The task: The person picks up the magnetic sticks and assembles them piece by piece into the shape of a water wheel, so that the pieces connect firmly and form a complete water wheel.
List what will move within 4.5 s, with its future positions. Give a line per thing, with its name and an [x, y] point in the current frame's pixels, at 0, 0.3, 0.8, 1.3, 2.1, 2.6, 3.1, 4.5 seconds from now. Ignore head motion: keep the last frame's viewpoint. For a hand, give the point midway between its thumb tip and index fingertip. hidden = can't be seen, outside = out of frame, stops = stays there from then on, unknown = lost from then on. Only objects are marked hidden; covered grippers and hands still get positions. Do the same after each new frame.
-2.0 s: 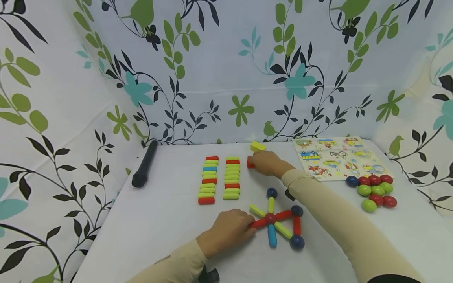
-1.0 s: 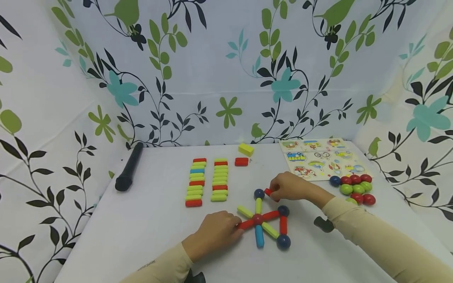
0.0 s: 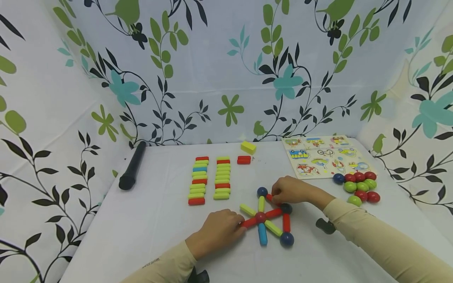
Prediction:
dark blue magnetic ball: [338, 178] [338, 178] [338, 178] [333, 174] [243, 190] [236, 196] [241, 191] [241, 198]
red magnetic stick: [244, 162] [244, 162] [244, 162] [244, 162] [244, 162] [244, 162] [244, 162] [249, 185]

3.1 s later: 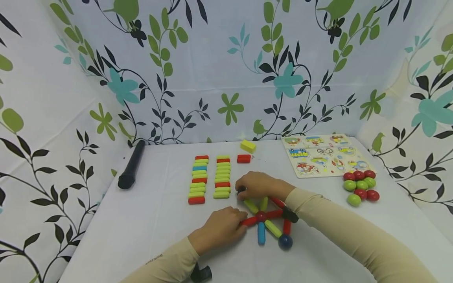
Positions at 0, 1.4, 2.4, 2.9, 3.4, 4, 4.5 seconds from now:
red magnetic stick: [243, 161] [249, 184] [252, 195] stops
green magnetic ball: [354, 200] [354, 200] [354, 200] [354, 200] [355, 199] [353, 197] [298, 215]
right hand: [233, 194] [246, 187] [250, 191] [320, 176] [349, 204] [345, 201] [293, 219]

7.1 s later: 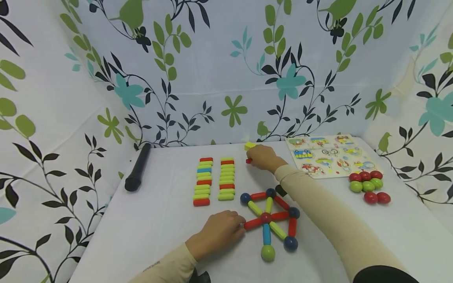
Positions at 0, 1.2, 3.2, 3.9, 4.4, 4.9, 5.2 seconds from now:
red magnetic stick: [249, 160] [279, 253] [280, 245] stops
red magnetic ball: [384, 198] [384, 198] hidden [346, 178] [239, 229] [240, 234] [240, 233]
left hand: [242, 228] [245, 228] [243, 227] [238, 225] [224, 221] stops
right hand: [248, 164] [274, 254] unknown

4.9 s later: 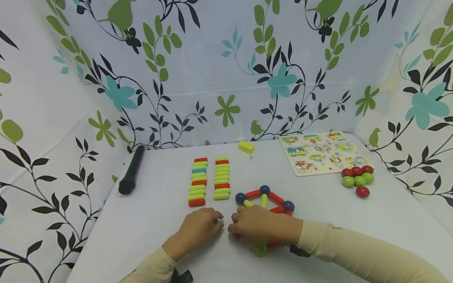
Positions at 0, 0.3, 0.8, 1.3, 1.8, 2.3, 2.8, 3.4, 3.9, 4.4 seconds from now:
yellow-green magnetic stick: [222, 197] [222, 197] [222, 197] [225, 196] [224, 200] [237, 209] stops
left hand: [219, 222] [220, 222] [218, 205] [216, 198] [216, 201] [232, 213] [236, 213] [238, 223] [238, 225] [235, 221]
right hand: [233, 238] [232, 235] [236, 231] [261, 222] [273, 221] [273, 223] [274, 225] [275, 227] [284, 222] [285, 222]

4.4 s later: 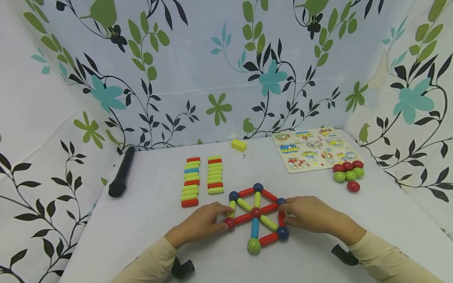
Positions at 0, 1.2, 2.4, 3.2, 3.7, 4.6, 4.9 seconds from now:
yellow-green magnetic stick: [215, 192] [219, 195] [243, 242] [244, 234] [243, 236] stops
left hand: [228, 220] [214, 196] [237, 240] [236, 237] stops
right hand: [278, 220] [278, 220] [277, 222] [276, 221] [276, 221] [245, 246] [244, 247]

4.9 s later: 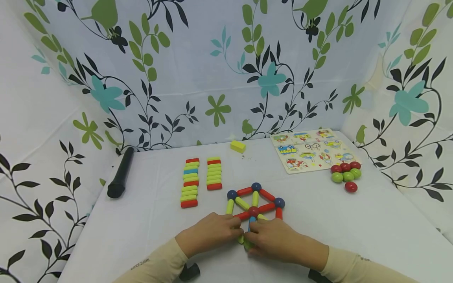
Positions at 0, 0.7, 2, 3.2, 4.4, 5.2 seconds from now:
red magnetic stick: [214, 186] [214, 186] [214, 186] [214, 186] [219, 185] [253, 201]
left hand: [233, 238] [234, 238] [235, 233] [229, 222] [217, 189] [251, 205]
right hand: [244, 247] [244, 247] [245, 244] [276, 205] stops

